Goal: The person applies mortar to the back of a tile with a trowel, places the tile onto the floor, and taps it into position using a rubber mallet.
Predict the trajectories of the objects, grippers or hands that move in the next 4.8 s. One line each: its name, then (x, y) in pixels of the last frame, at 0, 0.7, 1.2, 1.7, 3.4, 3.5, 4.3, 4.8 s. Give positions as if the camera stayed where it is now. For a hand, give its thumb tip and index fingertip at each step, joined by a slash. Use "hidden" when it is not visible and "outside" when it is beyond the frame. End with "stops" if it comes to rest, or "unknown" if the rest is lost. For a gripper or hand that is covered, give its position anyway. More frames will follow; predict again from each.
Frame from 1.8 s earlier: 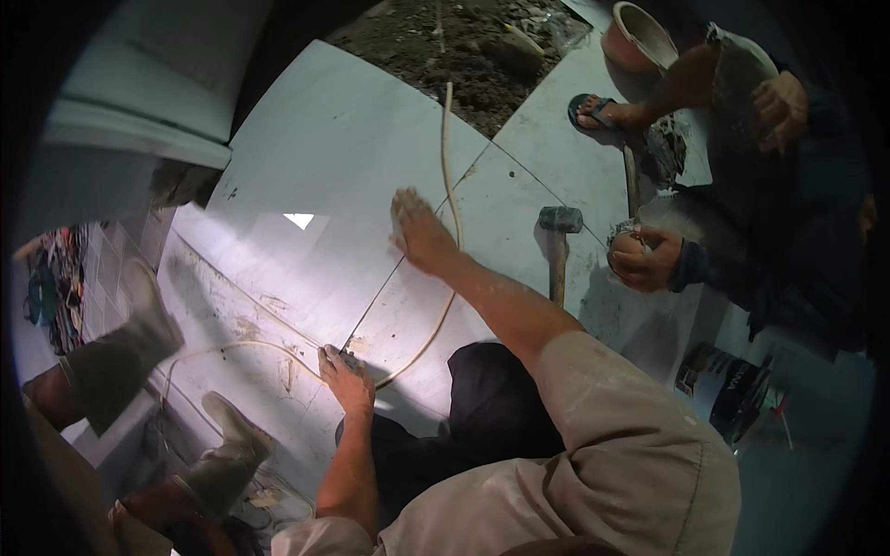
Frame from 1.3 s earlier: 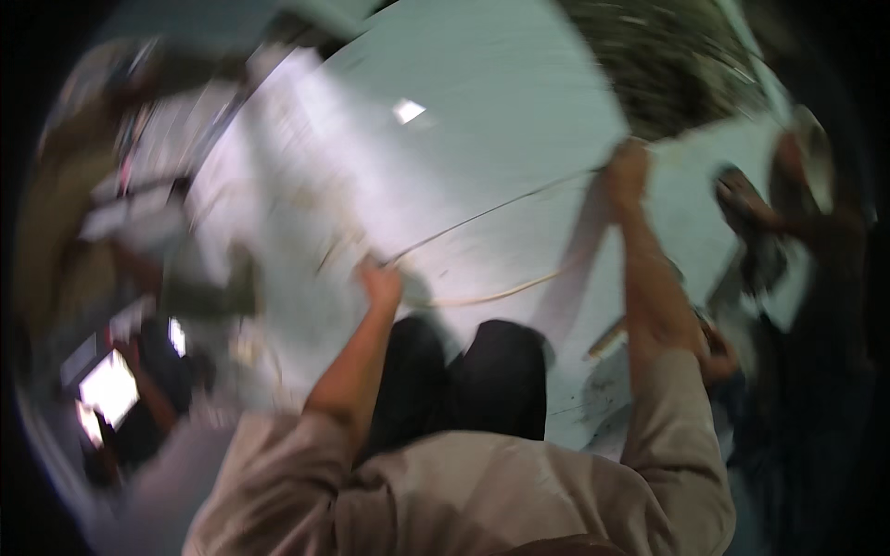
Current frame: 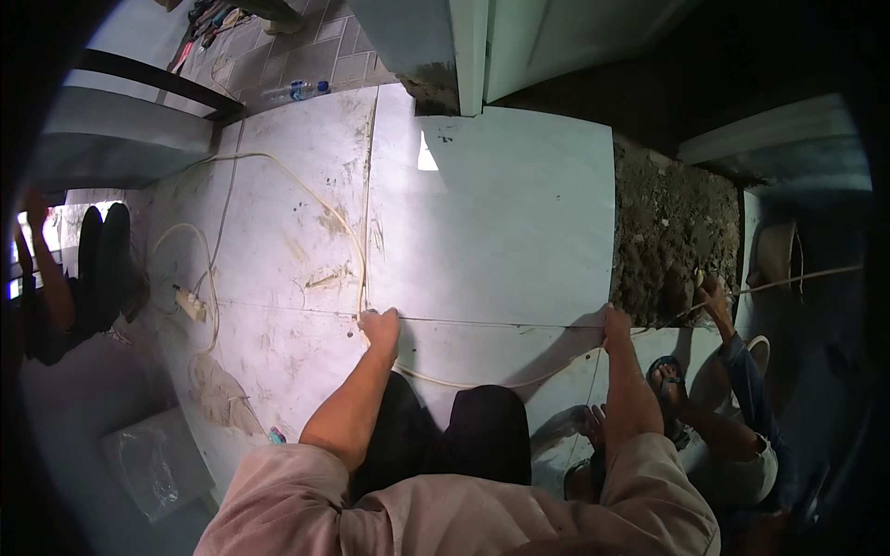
large white floor tile: (492, 211) (496, 223) (484, 221) (472, 230) hidden hidden hidden hidden
left hand: (390, 314)/(379, 312) (405, 308)/(412, 312) (412, 306)/(414, 312) (391, 298)/(401, 297) (301, 293)/(360, 293) (302, 290)/(363, 292) (293, 290)/(340, 296) (311, 282)/(356, 292)
right hand: (608, 302)/(602, 310) (615, 309)/(610, 310) (615, 310)/(607, 318) (656, 303)/(655, 308) (386, 325)/(385, 308) (391, 316)/(394, 294) (380, 343)/(389, 330) (406, 361)/(415, 355)

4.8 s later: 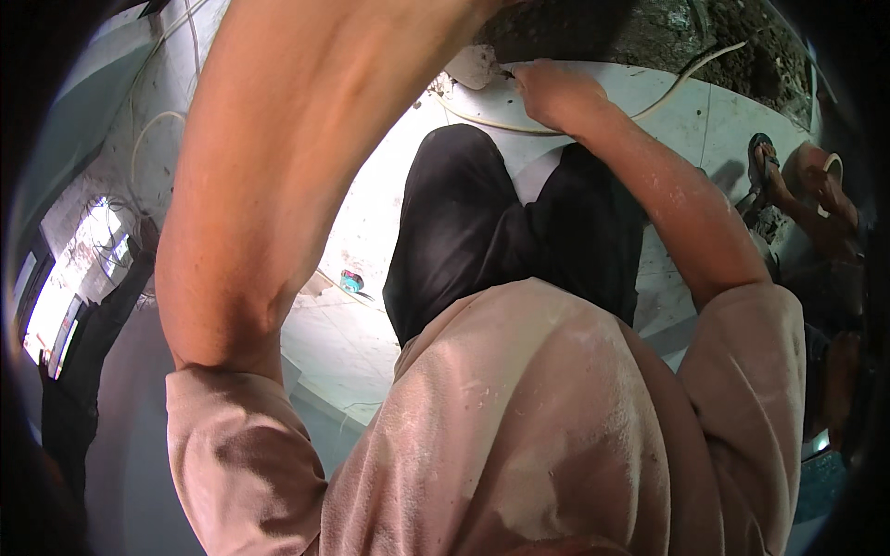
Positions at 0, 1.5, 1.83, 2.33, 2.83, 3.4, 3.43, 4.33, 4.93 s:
metal mortar trowel: (478, 67) (457, 62) (459, 67) (478, 61) (525, 19) (582, 10) (579, 4) hidden hidden
right hand: (526, 89)/(529, 85) (494, 74)/(496, 75) (501, 81)/(504, 86) (517, 70)/(515, 66) (568, 64)/(568, 50) (600, 56)/(603, 58) (608, 55)/(610, 57) (609, 245)/(604, 247) (618, 197)/(612, 197)

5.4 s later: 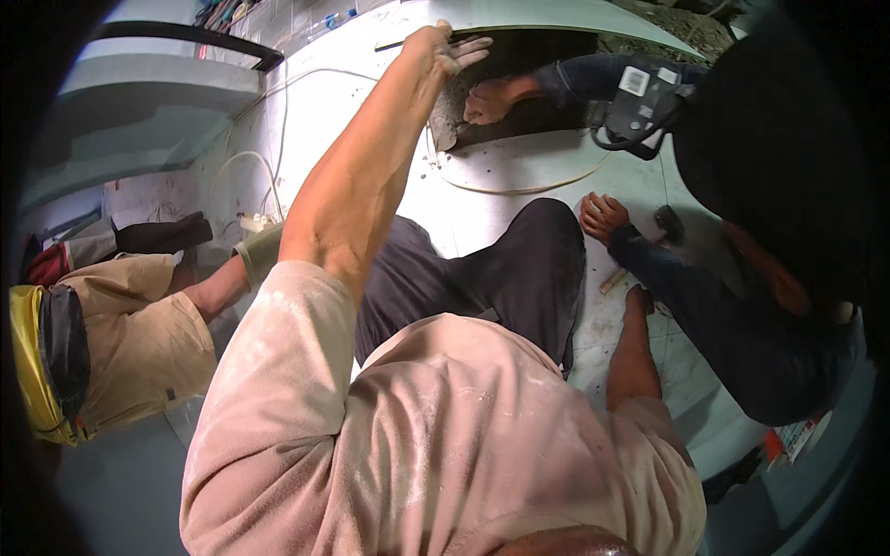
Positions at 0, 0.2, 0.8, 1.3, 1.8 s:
large white floor tile: (542, 14) (550, 19) (441, 22) (547, 8) (551, 5)
right hand: (638, 267)/(629, 264) (645, 270)/(635, 265) (640, 244)/(625, 237) (614, 198)/(601, 195) (615, 196)/(600, 195)

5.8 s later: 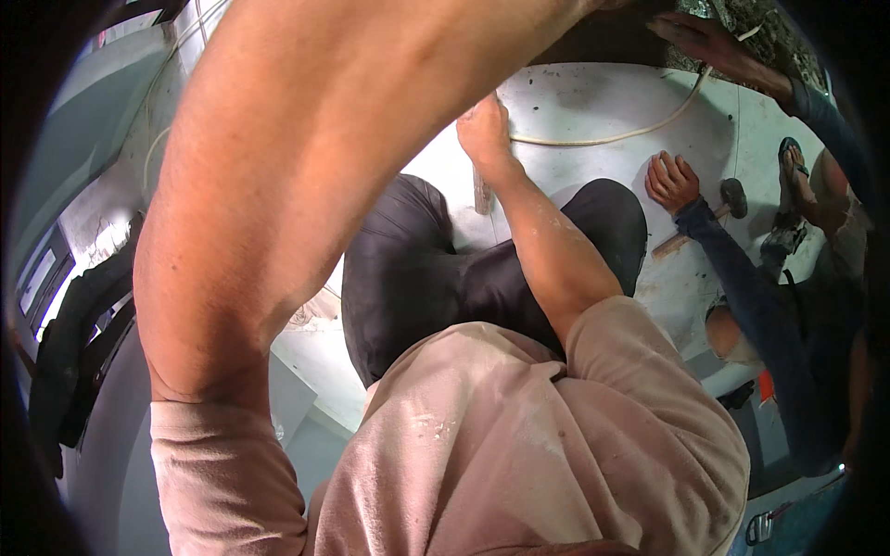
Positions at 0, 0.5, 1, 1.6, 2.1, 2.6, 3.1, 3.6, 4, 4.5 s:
small hatchet: (481, 139) (601, 114) (644, 319) (629, 298) (628, 300) (627, 301) (625, 298) (635, 332) stops
cream electrical cable: (584, 142) (584, 142) (584, 142) (584, 142) (584, 142) (584, 142) (584, 142) (584, 142) (605, 131) (640, 144)
right hand: (461, 100)/(478, 96) (607, 146)/(603, 148) (634, 327)/(639, 322) (611, 309)/(616, 305) (612, 314)/(617, 310) (612, 310)/(620, 307) (614, 316)/(623, 313) (655, 245)/(653, 244) (690, 94)/(697, 101) (738, 134)/(737, 132)

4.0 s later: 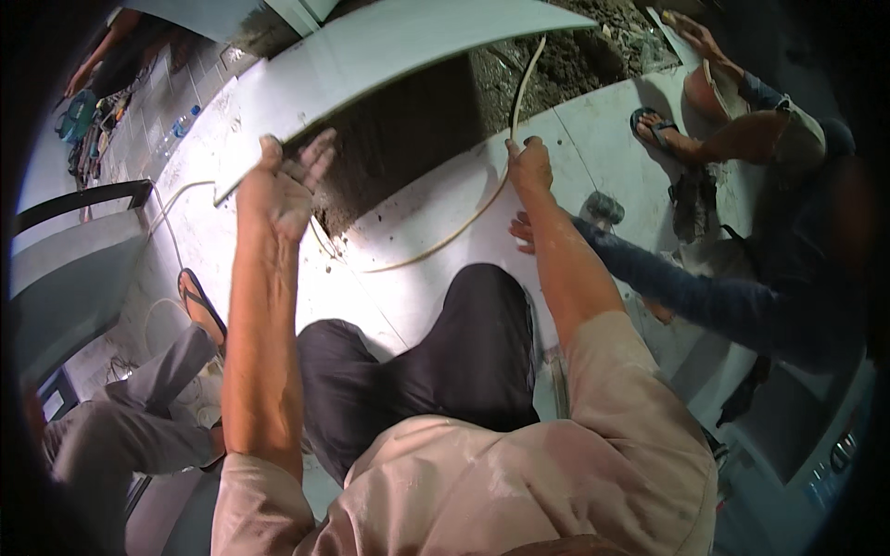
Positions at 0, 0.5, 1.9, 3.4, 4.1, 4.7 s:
large white floor tile: (369, 63) (381, 89) (369, 103) (383, 100) (402, 121) (363, 111)
cream electrical cable: (466, 225) (500, 219) (384, 305) (406, 235) stops
left hand: (267, 138)/(295, 131) (304, 184)/(332, 181) (375, 201)/(399, 196) (330, 218)/(301, 183) (325, 221)/(295, 172) (321, 223)/(290, 175)
right hand: (513, 148)/(526, 149) (580, 147)/(582, 146) (412, 303)/(412, 305) (515, 94)/(543, 86) (534, 74)/(561, 81) (427, 59)/(450, 27)

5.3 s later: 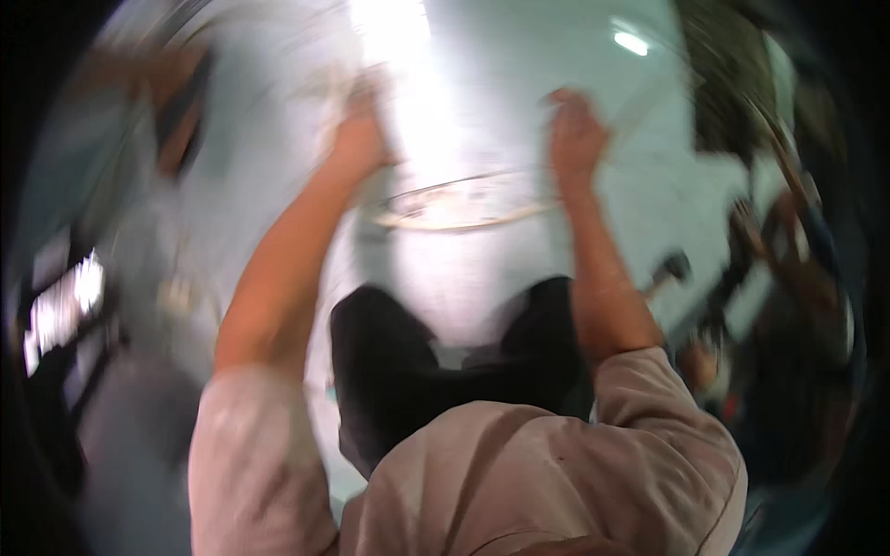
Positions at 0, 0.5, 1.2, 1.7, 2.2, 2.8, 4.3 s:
rubber mallet with wooden handle: (662, 278) (660, 258) (533, 60) outside (448, 185) (445, 78) (366, 50)
left hand: (397, 157)/(370, 83) (356, 174)/(328, 94) (359, 147)/(346, 95) (352, 136)/(347, 102) (367, 161)/(346, 96) (380, 129)/(363, 84) (334, 77)/(330, 55)
right hand: (560, 98)/(550, 98) (623, 274)/(648, 280) (538, 74)/(525, 78) (404, 54)/(419, 62) (488, 208)/(500, 205) (472, 112)/(480, 126) (423, 81)/(437, 99)

